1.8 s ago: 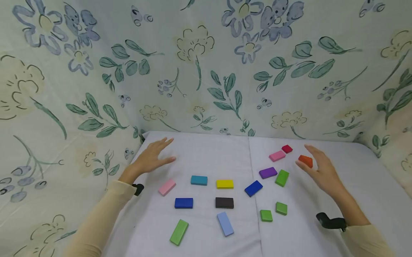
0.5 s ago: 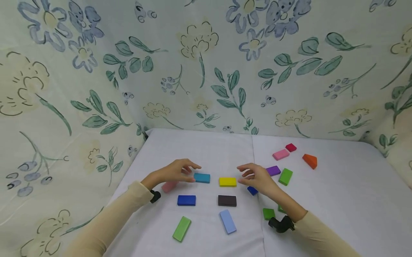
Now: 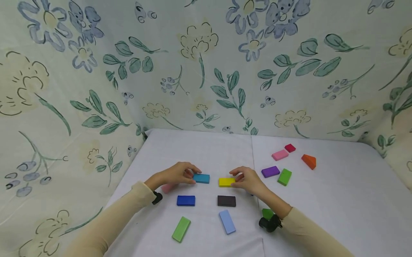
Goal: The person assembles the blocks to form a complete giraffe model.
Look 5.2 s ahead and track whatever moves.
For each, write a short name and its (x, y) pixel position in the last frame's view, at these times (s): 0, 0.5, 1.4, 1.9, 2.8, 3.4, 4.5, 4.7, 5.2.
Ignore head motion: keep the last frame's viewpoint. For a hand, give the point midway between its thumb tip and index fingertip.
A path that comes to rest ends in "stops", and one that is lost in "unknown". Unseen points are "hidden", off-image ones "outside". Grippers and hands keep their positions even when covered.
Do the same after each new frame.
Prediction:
yellow block: (227, 182) (226, 182) (220, 180) stops
left hand: (201, 179) (201, 179) (201, 179) (201, 179) (201, 179) (201, 178) (184, 199) (184, 202) (188, 198)
right hand: (235, 180) (235, 184) (228, 182) (226, 182) stops

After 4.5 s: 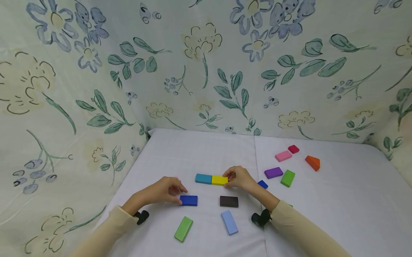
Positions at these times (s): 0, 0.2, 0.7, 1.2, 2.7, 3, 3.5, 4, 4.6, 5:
dark blue block: (189, 201) (189, 201) (192, 197) (196, 192) (203, 187) stops
left hand: (187, 199) (187, 201) (190, 198) (194, 192) (200, 187) (200, 187) (201, 183) stops

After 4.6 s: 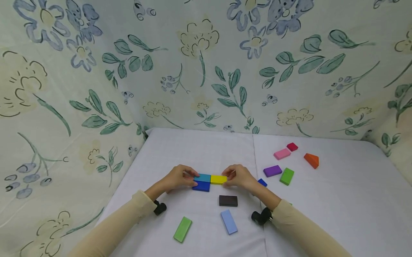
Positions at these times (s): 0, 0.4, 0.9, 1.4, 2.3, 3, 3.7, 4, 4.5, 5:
dark brown block: (228, 201) (228, 201) (228, 201) (228, 200) (223, 191) (219, 188) stops
right hand: (227, 181) (233, 184) (237, 201) (237, 203) (232, 194) (227, 191) (227, 190) (227, 188) (225, 191) (202, 208)

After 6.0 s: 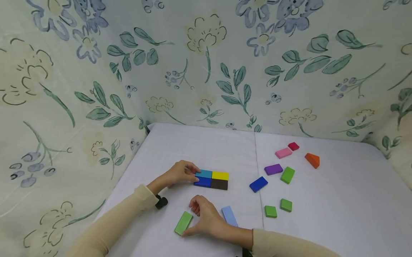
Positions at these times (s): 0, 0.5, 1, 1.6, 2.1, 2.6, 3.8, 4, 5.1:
long green block: (183, 223) (183, 223) (184, 223) (186, 220) (191, 213) (194, 204) (195, 195) stops
right hand: (189, 221) (188, 224) (187, 224) (190, 223) (195, 216) (198, 207) (200, 198) (200, 197) (208, 195)

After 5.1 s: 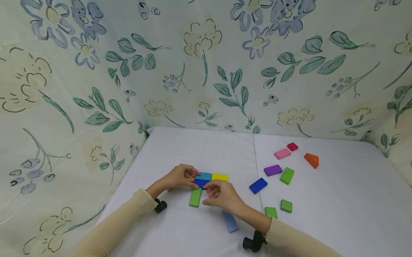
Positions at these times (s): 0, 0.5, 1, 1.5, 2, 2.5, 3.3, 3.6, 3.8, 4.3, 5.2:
light blue block: (230, 222) (230, 222) (230, 222) (228, 219) (228, 218) (227, 212) (224, 202) (224, 202) stops
right hand: (207, 197) (225, 211) (233, 219) (233, 221) (233, 219) (232, 213) (230, 205) (229, 203) stops

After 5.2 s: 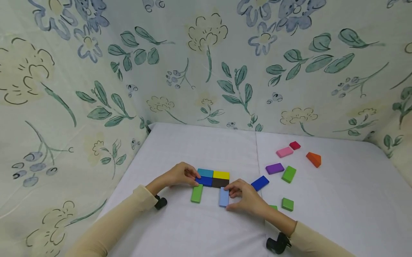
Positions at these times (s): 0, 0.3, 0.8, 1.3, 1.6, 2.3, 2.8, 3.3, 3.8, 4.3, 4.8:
light pink block: hidden hidden hidden (173, 180) (173, 180) (174, 177) (175, 178) (181, 175) (189, 174) stops
left hand: (202, 183) (202, 183) (200, 179) (186, 169) (182, 173) (178, 178) (178, 178) (185, 175) (192, 175) stops
right hand: (228, 200) (230, 191) (229, 186) stops

